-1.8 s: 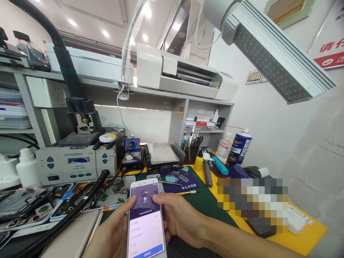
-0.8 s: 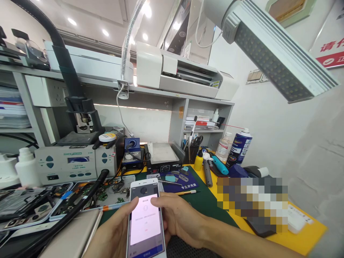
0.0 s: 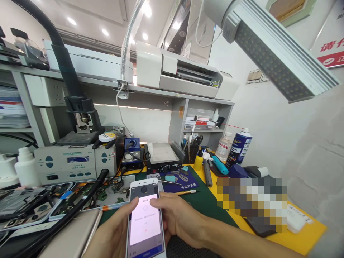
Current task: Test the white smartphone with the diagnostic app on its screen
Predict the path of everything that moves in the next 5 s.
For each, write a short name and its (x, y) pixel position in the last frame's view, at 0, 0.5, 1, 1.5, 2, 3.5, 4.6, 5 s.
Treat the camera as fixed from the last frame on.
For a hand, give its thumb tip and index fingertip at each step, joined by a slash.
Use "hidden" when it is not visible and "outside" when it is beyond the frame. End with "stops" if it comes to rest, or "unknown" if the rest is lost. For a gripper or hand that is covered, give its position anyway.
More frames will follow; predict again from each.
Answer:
left hand: (148, 194)/(162, 188) (148, 188)/(167, 185) (148, 189)/(166, 186) (150, 194)/(163, 189) (148, 199)/(161, 206) (143, 200)/(164, 201) (145, 198)/(161, 202) (143, 202)/(162, 198)
right hand: (151, 202)/(146, 208) (150, 203)/(144, 208) (150, 204)/(143, 208) (150, 202)/(144, 209) (152, 206)/(143, 208) (153, 235)/(137, 210) (158, 231)/(139, 204) (153, 248)/(135, 202)

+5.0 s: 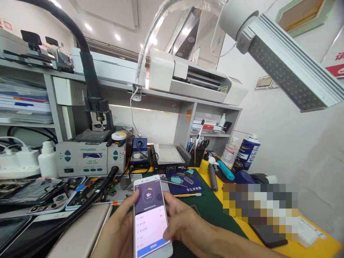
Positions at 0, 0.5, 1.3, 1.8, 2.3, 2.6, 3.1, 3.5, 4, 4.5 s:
left hand: (154, 200)/(169, 198) (147, 188)/(169, 199) (149, 190)/(170, 200) (149, 189)/(169, 201) (153, 189)/(170, 201) (157, 197)/(169, 200) (157, 196)/(169, 200) (156, 196)/(170, 201) (154, 198)/(164, 199) (158, 213)/(166, 205)
right hand: (163, 243)/(145, 200) (163, 244)/(145, 198) (164, 236)/(147, 200) (164, 223)/(149, 201) (162, 214)/(150, 204) (162, 213)/(150, 204) (161, 213)/(149, 203) (162, 213)/(150, 203) (163, 218)/(150, 203) (164, 220)/(149, 202)

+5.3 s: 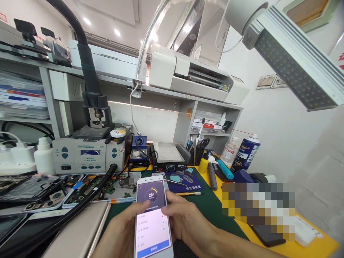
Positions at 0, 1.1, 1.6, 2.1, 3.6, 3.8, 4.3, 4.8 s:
right hand: (162, 213)/(148, 202) (161, 219)/(149, 201) (160, 219)/(148, 199) (160, 222)/(148, 200) (159, 232)/(148, 200) (160, 229)/(148, 201) stops

